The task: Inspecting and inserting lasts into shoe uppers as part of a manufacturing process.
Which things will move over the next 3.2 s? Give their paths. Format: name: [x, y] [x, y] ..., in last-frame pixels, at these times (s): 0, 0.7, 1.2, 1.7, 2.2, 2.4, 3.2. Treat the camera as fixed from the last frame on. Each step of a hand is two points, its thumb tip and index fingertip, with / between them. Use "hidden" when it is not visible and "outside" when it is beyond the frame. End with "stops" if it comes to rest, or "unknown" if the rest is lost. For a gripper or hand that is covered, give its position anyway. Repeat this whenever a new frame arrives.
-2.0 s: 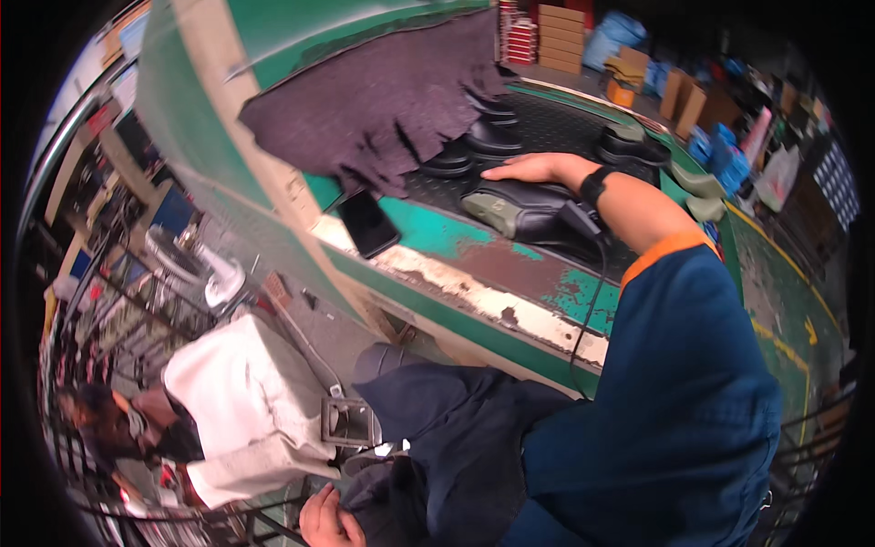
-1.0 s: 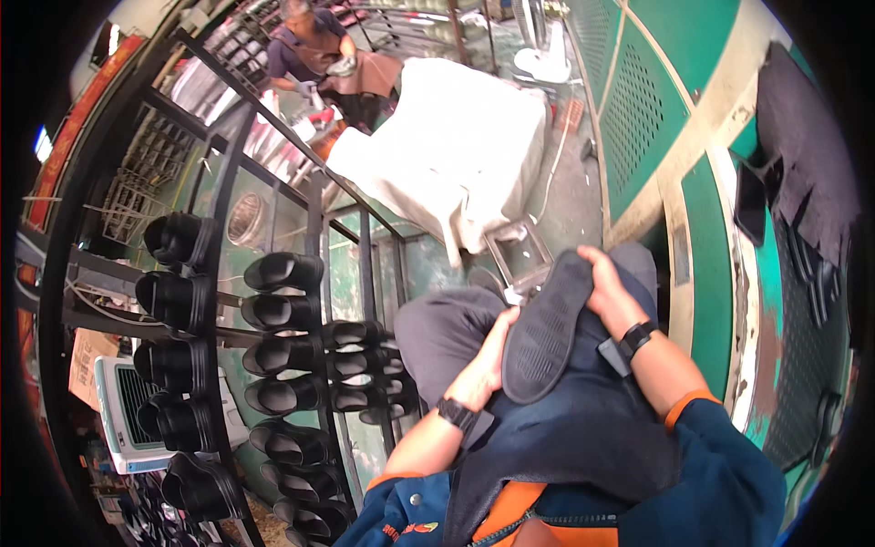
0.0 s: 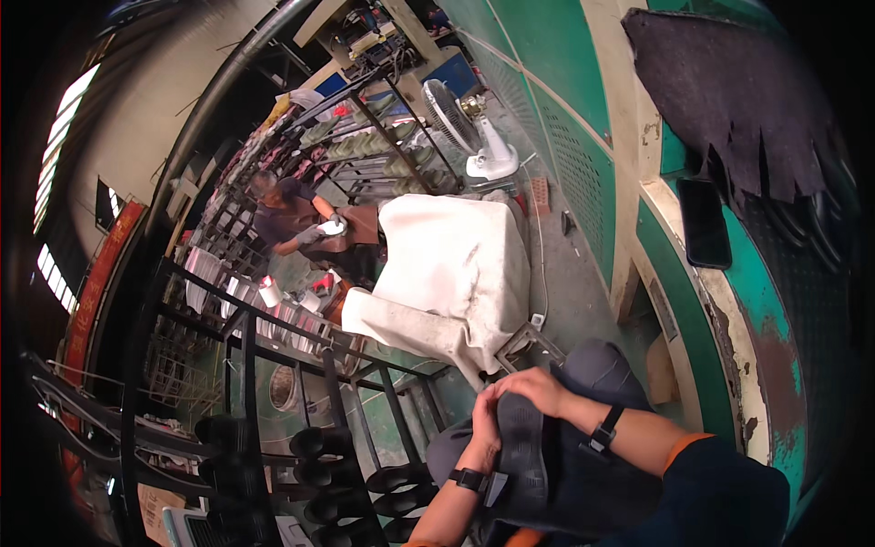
black slip-on shoe: [522, 449] [510, 455] [439, 451] [395, 509] [327, 497] outside hidden
olive green shoe last: hidden hidden [534, 404] [411, 285] hidden hidden hidden
left hand: [489, 386]/[509, 379] [462, 458]/[529, 432] [411, 513]/[453, 442] outside/[387, 503] [436, 528]/[374, 532] outside [372, 454]/[358, 427]
right hand: [508, 386]/[498, 394] [504, 360]/[485, 378] [547, 374]/[535, 394] [450, 334]/[444, 355] [336, 494]/[315, 442] outside/[291, 535] [835, 174]/[834, 165]

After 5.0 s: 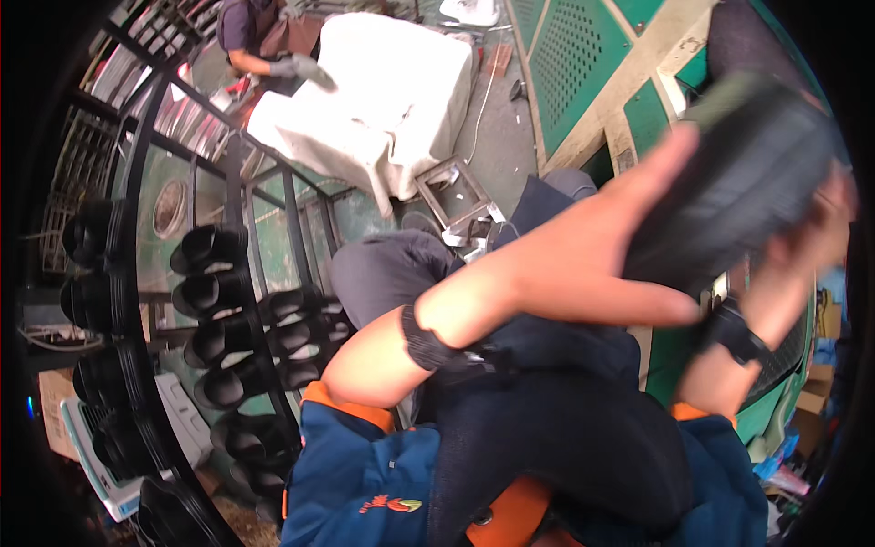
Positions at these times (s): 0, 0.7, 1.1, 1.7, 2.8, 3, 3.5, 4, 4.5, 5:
black slip-on shoe: [731, 191] [466, 268] [471, 265] [477, 262] [463, 272] [463, 282] [454, 268] [454, 276] [358, 306] [453, 326]
olive green shoe last: [725, 98] hidden hidden hidden hidden hidden hidden hidden [483, 193] [496, 190]
left hand: [661, 335]/[674, 153] [451, 199]/[474, 213] [456, 191]/[484, 211] [460, 195]/[490, 208] [444, 189]/[466, 199] [435, 195]/[456, 200] [425, 257]/[486, 260] [405, 290]/[451, 272] [363, 383]/[322, 301] [431, 351]/[404, 281]
right hand: [807, 222]/[787, 203] [476, 177]/[470, 183] [481, 186]/[480, 190] [492, 188]/[486, 189] [466, 198]/[452, 205] [454, 207]/[443, 206] [466, 163]/[446, 177] [464, 175]/[455, 182] [519, 169]/[465, 215] [510, 183]/[446, 208]

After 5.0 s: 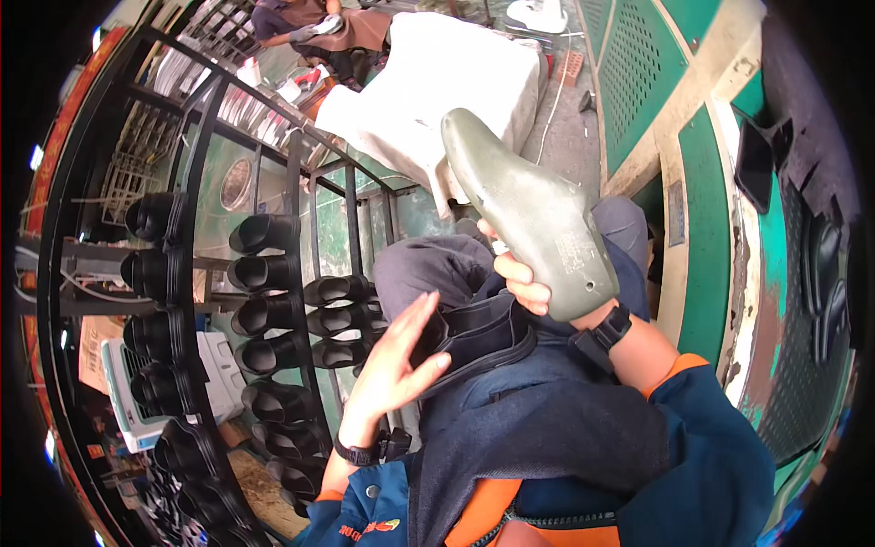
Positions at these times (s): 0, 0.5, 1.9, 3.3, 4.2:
black slip-on shoe: [472, 342] [399, 373] stops
olive green shoe last: [533, 219] [492, 250] [484, 254] [476, 257] [468, 258]
left hand: [446, 363]/[431, 293] [431, 257]/[438, 218] [420, 260]/[413, 208] [420, 272]/[408, 217] [405, 277]/[394, 216]
right hand: [548, 214]/[481, 229] [512, 245]/[458, 289] [499, 266]/[477, 323] [498, 252]/[475, 323] [501, 258]/[468, 324]

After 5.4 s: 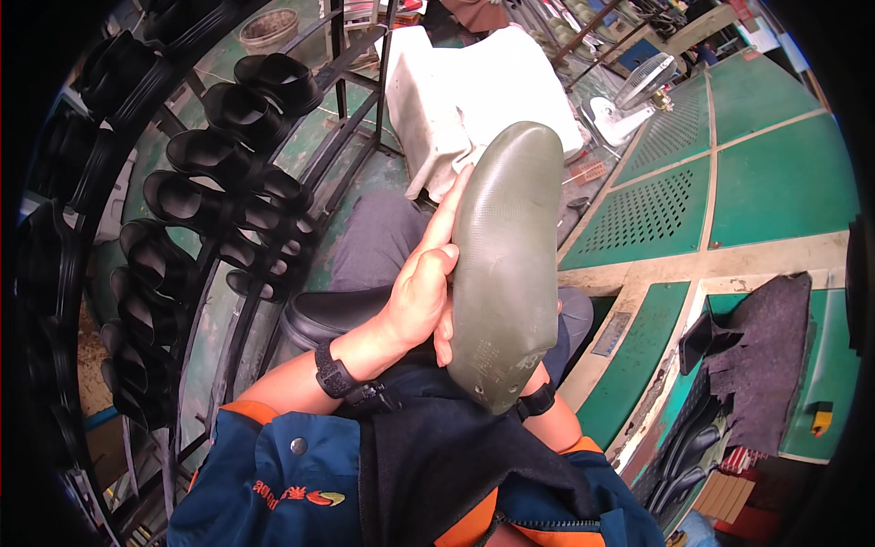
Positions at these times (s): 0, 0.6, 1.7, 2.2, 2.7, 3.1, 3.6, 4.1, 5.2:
olive green shoe last: [505, 267] [503, 267] [474, 251] [473, 241] [468, 235] stops
left hand: [460, 238]/[469, 168] [463, 224]/[469, 168] [471, 231]/[476, 215] [467, 213]/[478, 212] [456, 228]/[471, 206] [459, 231]/[471, 207] [455, 222]/[467, 198] [463, 231]/[472, 202] [454, 237]/[466, 202]
right hand: [561, 293]/[451, 303] [568, 291]/[452, 301] [463, 318]/[511, 237] [456, 323]/[518, 233] stops

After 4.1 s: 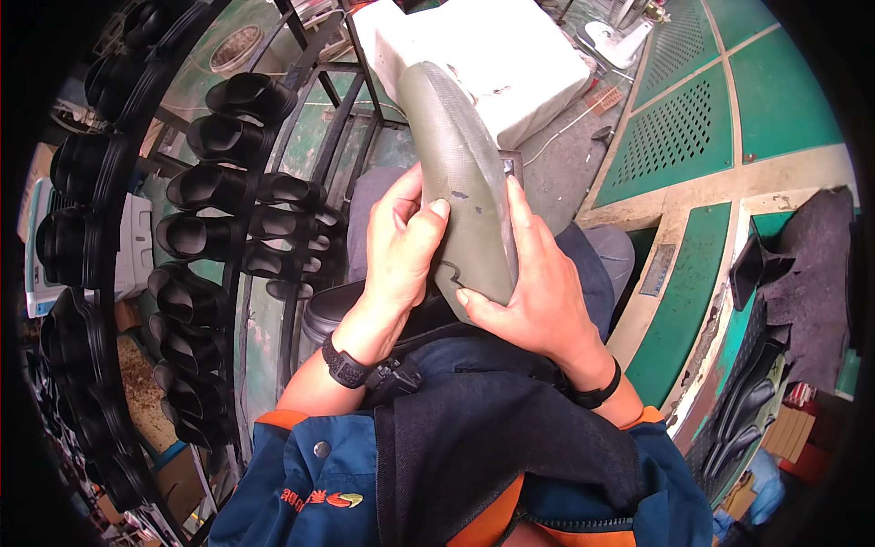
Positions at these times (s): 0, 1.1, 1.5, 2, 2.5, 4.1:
left hand: [445, 196]/[457, 160] [439, 205]/[450, 161] [447, 203]/[449, 166] [442, 202]/[448, 166] [449, 207]/[450, 158] [464, 218]/[448, 158]

